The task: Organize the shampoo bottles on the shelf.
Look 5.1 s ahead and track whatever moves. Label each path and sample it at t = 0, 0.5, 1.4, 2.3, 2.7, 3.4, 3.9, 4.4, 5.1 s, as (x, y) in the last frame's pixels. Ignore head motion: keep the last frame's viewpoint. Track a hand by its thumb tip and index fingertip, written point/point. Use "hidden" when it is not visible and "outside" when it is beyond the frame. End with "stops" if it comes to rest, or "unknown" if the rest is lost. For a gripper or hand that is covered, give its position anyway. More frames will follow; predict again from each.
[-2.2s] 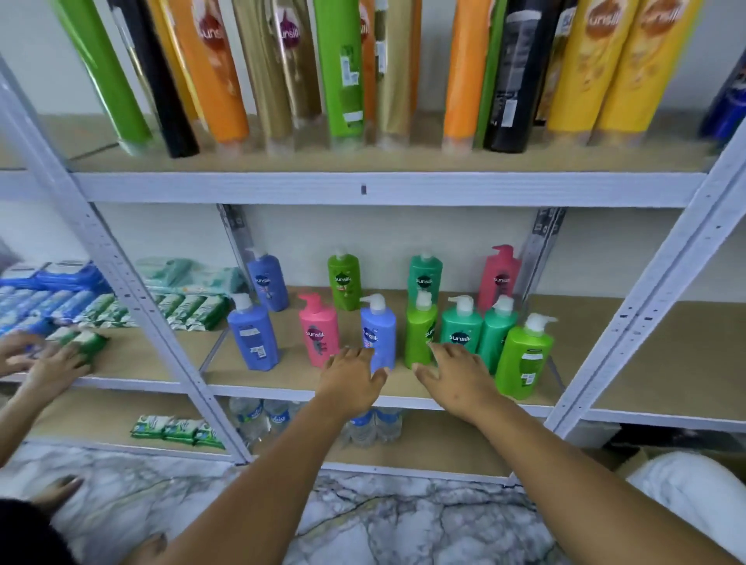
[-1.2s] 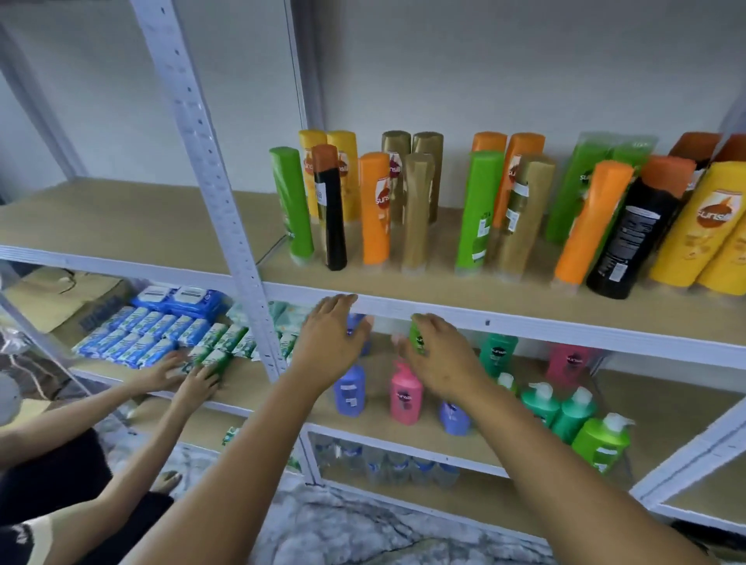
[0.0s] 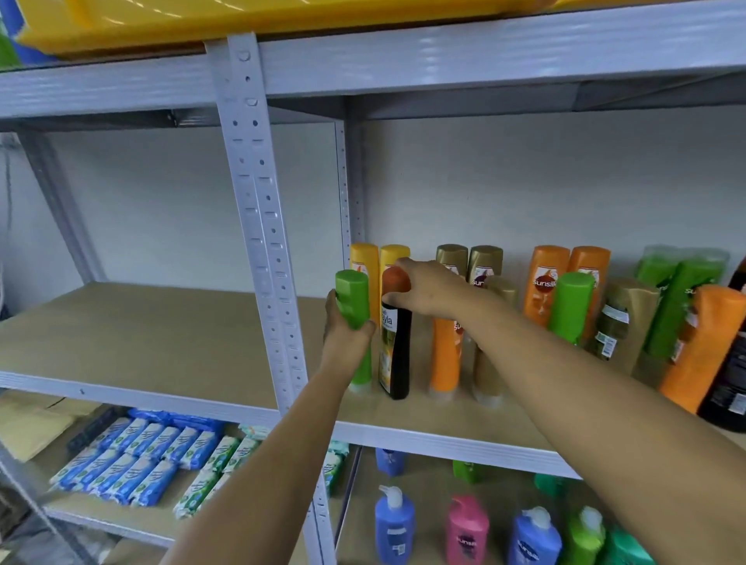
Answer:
green shampoo bottle: (354, 320) (357, 321) (360, 324) (362, 326) (362, 327) (401, 351) (568, 370) outside outside
black bottle with orange cap: (395, 334) (395, 335) (398, 335) (399, 339) (402, 333) (466, 368) (686, 400) outside outside
left hand: (370, 320)/(338, 287) (368, 318)/(350, 297) (376, 334)/(353, 317) (369, 336)/(352, 322) (368, 342)/(353, 324) (415, 372)/(401, 347) (612, 399)/(585, 376) outside outside
right hand: (381, 297)/(395, 277) (380, 289)/(390, 270) (387, 296)/(399, 289) (380, 304)/(397, 282) (384, 343)/(401, 321) (449, 380)/(464, 348) (682, 411)/(702, 373) outside outside

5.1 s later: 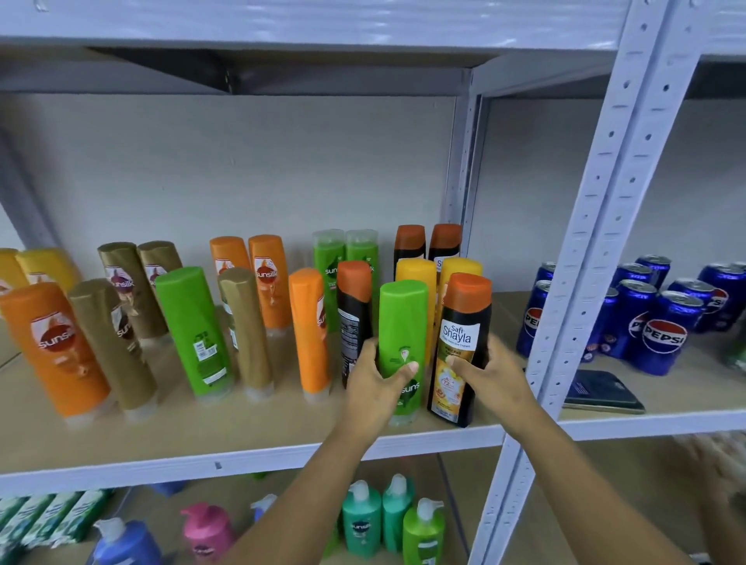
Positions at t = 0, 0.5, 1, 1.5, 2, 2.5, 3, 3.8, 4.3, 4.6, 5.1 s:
green shampoo bottle: (402, 346) (403, 342) (400, 342) (386, 333) (378, 331) (379, 333) (375, 327) stops
black bottle with orange cap: (459, 350) (457, 347) (446, 346) (431, 338) stops
orange Sunsilk bottle: (310, 333) (310, 333) (310, 333) (310, 333) (310, 333) (310, 333) (310, 333) (310, 330) (301, 339) (265, 357) (137, 389)
black bottle with orange cap: (354, 317) (354, 317) (354, 317) (354, 317) (354, 317) (354, 317) (354, 317) (332, 326) (324, 330) (308, 326) (221, 386)
left hand: (416, 362)/(400, 344) (418, 359)/(399, 336) (413, 368)/(398, 345) (399, 359)/(382, 337) (391, 355)/(374, 334) (373, 380)/(360, 357) (341, 345)/(340, 324) (323, 323)/(300, 300) (315, 336)/(295, 313) (281, 346)/(261, 320) (151, 375)/(128, 345)
right hand: (447, 359)/(457, 328) (444, 357)/(457, 325) (432, 376)/(440, 348) (418, 365)/(427, 333) (422, 361)/(430, 329) (428, 370)/(434, 349) (444, 342)/(446, 315) (323, 283)/(336, 256) (314, 289)/(325, 267) (297, 281)/(313, 250) (226, 320)/(238, 290)

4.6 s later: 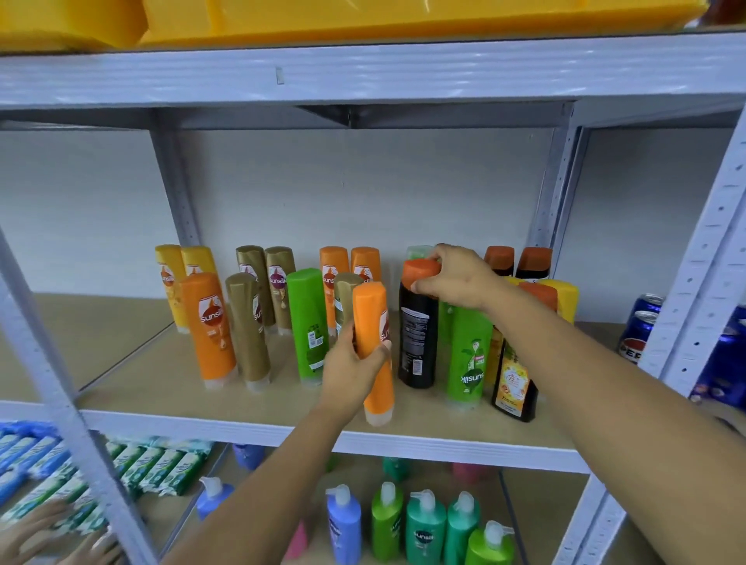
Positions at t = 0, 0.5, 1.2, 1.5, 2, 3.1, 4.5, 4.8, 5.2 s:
orange Sunsilk bottle: (373, 350) (266, 362) (163, 340) (249, 343) (303, 337) (321, 332) (327, 337) stops
black bottle with orange cap: (418, 325) (363, 361) (317, 358) (360, 355) (381, 342) (398, 330) stops
gold Sunsilk bottle: (345, 303) (345, 303) (345, 303) (345, 303) (345, 303) (345, 303) (372, 344) (353, 355) (286, 356)
left hand: (388, 341)/(371, 318) (294, 349)/(276, 324) (218, 343)/(202, 318) (288, 342)/(281, 312) (326, 338)/(315, 315) (336, 332)/(322, 309) (321, 389)/(315, 363) (230, 370)/(200, 346) (214, 359)/(201, 339)
right hand: (408, 287)/(421, 262) (352, 312)/(364, 289) (315, 307)/(332, 286) (353, 303)/(373, 282) (370, 295)/(391, 276) (347, 289)/(348, 247) (338, 373)/(361, 360) (316, 387)/(339, 370) (245, 390)/(264, 378)

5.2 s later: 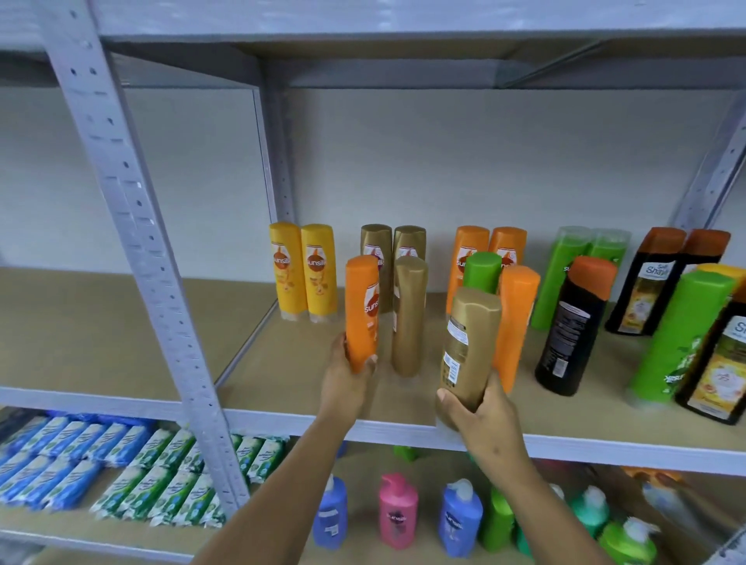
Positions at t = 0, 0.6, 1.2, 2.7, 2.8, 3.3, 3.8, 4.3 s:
gold Sunsilk bottle: (467, 352) (426, 345) (371, 320) (357, 310) (358, 311) (351, 309) (357, 308) (359, 312)
orange Sunsilk bottle: (362, 312) (334, 312) (298, 313) stops
left hand: (373, 354)/(350, 330) (341, 357)/(325, 335) (306, 356)/(289, 336) (306, 352)/(294, 332) stops
right hand: (441, 392)/(458, 378) (390, 392)/(408, 375) (343, 357)/(366, 347) (332, 352)/(365, 324) (337, 353)/(367, 318) (325, 347)/(358, 318) (338, 346)/(363, 326) (359, 363)/(369, 342)

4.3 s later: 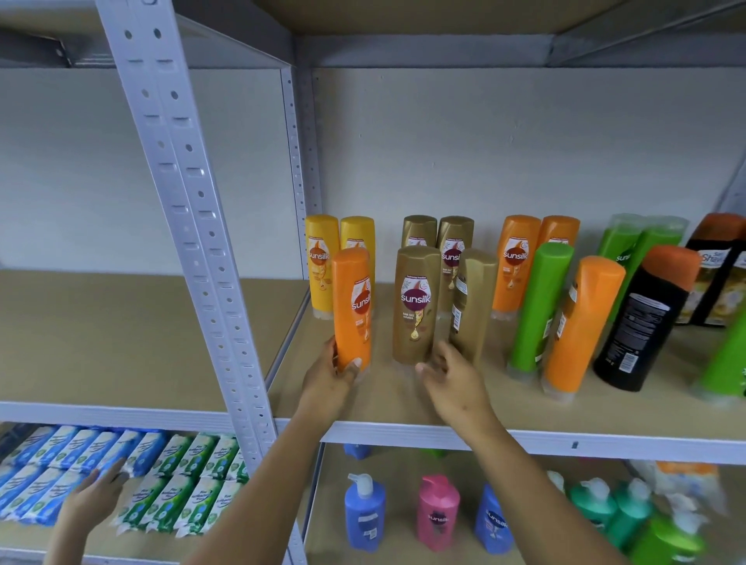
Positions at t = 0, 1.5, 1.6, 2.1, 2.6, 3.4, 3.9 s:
orange Sunsilk bottle: (582, 327) (582, 327) (582, 327) (582, 327) (582, 327) (604, 326) (647, 327)
orange Sunsilk bottle: (352, 309) (354, 309) (355, 308) (355, 310) (389, 329) (526, 344) (554, 338)
left hand: (361, 354)/(342, 333) (364, 350)/(344, 331) (363, 350)/(343, 330) (368, 350)/(344, 330) (400, 364)/(373, 338) (533, 382)/(501, 349) (565, 377)/(529, 348)
right hand: (420, 364)/(427, 342) (436, 355)/(457, 333) (443, 356)/(458, 334) (445, 356)/(460, 333) (519, 372)/(533, 345) (576, 355)/(599, 325) (610, 347)/(643, 309)

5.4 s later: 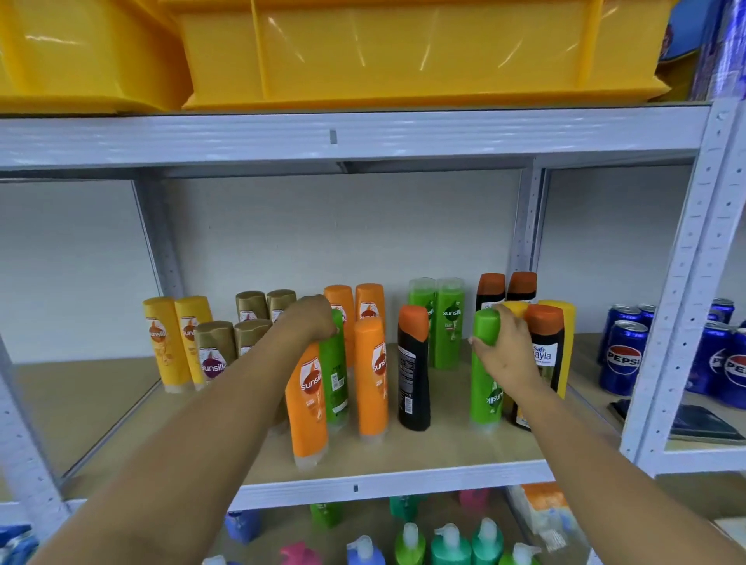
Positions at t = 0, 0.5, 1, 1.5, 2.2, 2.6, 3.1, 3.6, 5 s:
green shampoo bottle: (486, 367) (486, 368) (496, 373) (493, 375) (487, 369) (485, 367) (474, 365) (462, 359) (467, 360)
green shampoo bottle: (335, 367) (342, 300) (402, 246) (477, 325) (461, 372) (453, 366) (443, 362) (428, 359) (431, 361)
left hand: (338, 326)/(320, 309) (352, 258)/(339, 233) (421, 197)/(408, 158) (497, 285)/(483, 252) (471, 332)/(460, 307) (469, 385)/(437, 344) (461, 404)/(445, 386) (446, 397)/(430, 377) (450, 408)/(435, 382)
right hand: (469, 340)/(492, 308) (471, 344)/(496, 319) (475, 348)/(500, 328) (478, 349)/(502, 324) (482, 383)/(500, 350) (488, 417)/(498, 383) (476, 416)/(487, 385) (464, 405)/(479, 379) (470, 406)/(482, 382)

